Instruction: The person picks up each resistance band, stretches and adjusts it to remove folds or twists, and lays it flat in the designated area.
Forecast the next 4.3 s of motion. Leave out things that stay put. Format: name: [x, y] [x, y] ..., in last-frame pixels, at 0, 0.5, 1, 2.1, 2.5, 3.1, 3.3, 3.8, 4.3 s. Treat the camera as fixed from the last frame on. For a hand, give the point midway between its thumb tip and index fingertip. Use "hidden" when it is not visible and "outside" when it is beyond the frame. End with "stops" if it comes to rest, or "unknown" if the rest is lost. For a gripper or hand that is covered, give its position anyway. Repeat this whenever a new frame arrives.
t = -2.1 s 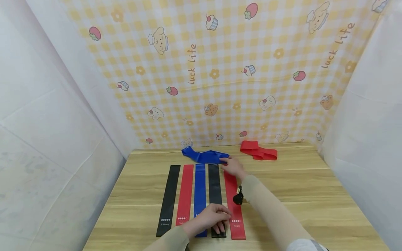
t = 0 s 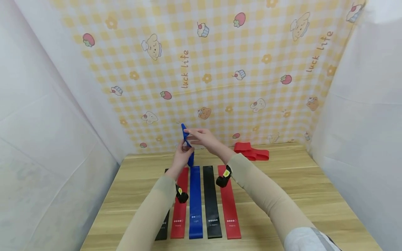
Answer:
blue resistance band: [188, 144] [189, 146] [198, 152] [217, 177] [215, 191] [215, 196] [213, 198] stops
left hand: [186, 143] [190, 146] [201, 158] [209, 196] [204, 202] [200, 209] [199, 208] [194, 208] [191, 209]
right hand: [184, 130] [185, 130] [196, 128] [228, 147] [232, 163] [236, 178] [237, 178] [240, 180] [240, 181]

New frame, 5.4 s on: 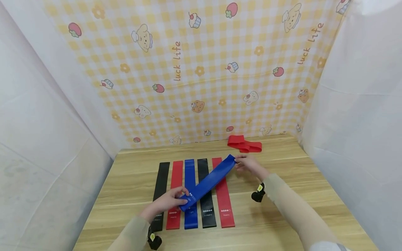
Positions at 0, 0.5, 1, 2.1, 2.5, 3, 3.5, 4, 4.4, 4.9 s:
blue resistance band: [208, 183] [209, 181] [211, 183] [225, 180] [228, 181] [234, 182] [236, 184] stops
left hand: [185, 200] [187, 205] [191, 209] [218, 213] [226, 214] [237, 215] [242, 217] stops
right hand: [233, 160] [231, 155] [231, 154] [233, 147] [233, 146] [233, 148] [233, 150] [233, 151] stops

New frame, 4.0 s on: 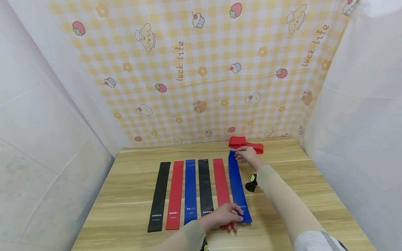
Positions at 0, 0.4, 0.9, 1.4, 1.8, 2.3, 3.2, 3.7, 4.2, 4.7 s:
right hand: [235, 152] [234, 153] [233, 154] [234, 153] [233, 154] [233, 156] [231, 157] [235, 156] [248, 154] [245, 150]

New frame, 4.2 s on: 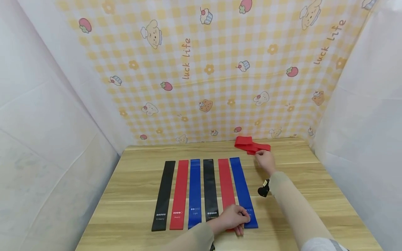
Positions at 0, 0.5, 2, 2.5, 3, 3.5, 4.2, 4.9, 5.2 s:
red resistance band: [252, 146] [252, 145] [250, 146] [248, 149] [239, 159] [240, 163] [237, 161] [233, 158] [231, 158]
left hand: [249, 224] [249, 221] [229, 191] [217, 172] [214, 170] [220, 170] [220, 163] [221, 154] [219, 152]
right hand: [255, 155] [252, 151] [245, 139] [236, 148] [224, 168] [223, 179] [229, 166] [226, 152] [225, 151]

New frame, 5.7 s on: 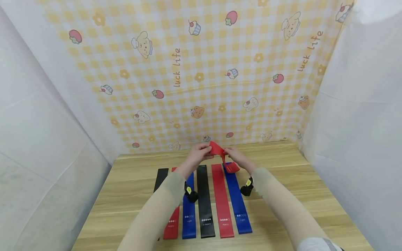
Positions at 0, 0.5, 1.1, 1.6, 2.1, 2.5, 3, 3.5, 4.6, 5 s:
red resistance band: [224, 156] [229, 155] [222, 167] [220, 179] [219, 187] [219, 187] [223, 185] [228, 185] [235, 187] [239, 186]
left hand: [211, 147] [207, 140] [194, 149] [189, 159] [187, 166] [187, 166] [193, 160] [198, 160] [211, 159] [217, 152]
right hand: [220, 151] [225, 151] [228, 173] [234, 189] [237, 198] [236, 199] [241, 201] [246, 203] [251, 209] [252, 211]

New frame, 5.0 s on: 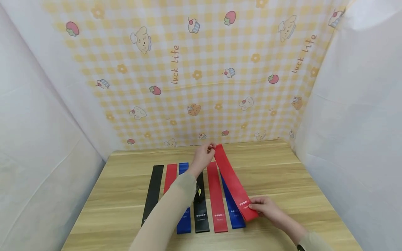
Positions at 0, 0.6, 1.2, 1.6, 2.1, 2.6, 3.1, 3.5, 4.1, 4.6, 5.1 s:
red resistance band: [234, 183] [233, 182] [234, 182] [234, 182] [239, 183] [242, 185] [242, 185] [245, 184] [246, 184] [245, 185] [244, 187]
left hand: [213, 150] [216, 149] [219, 149] [221, 150] [229, 150] [233, 150] [233, 150] [233, 151] [237, 154] [237, 156] [239, 158]
right hand: [246, 207] [245, 207] [244, 208] [244, 209] [249, 211] [251, 213] [252, 213] [254, 213] [256, 210] [254, 211] [253, 213]

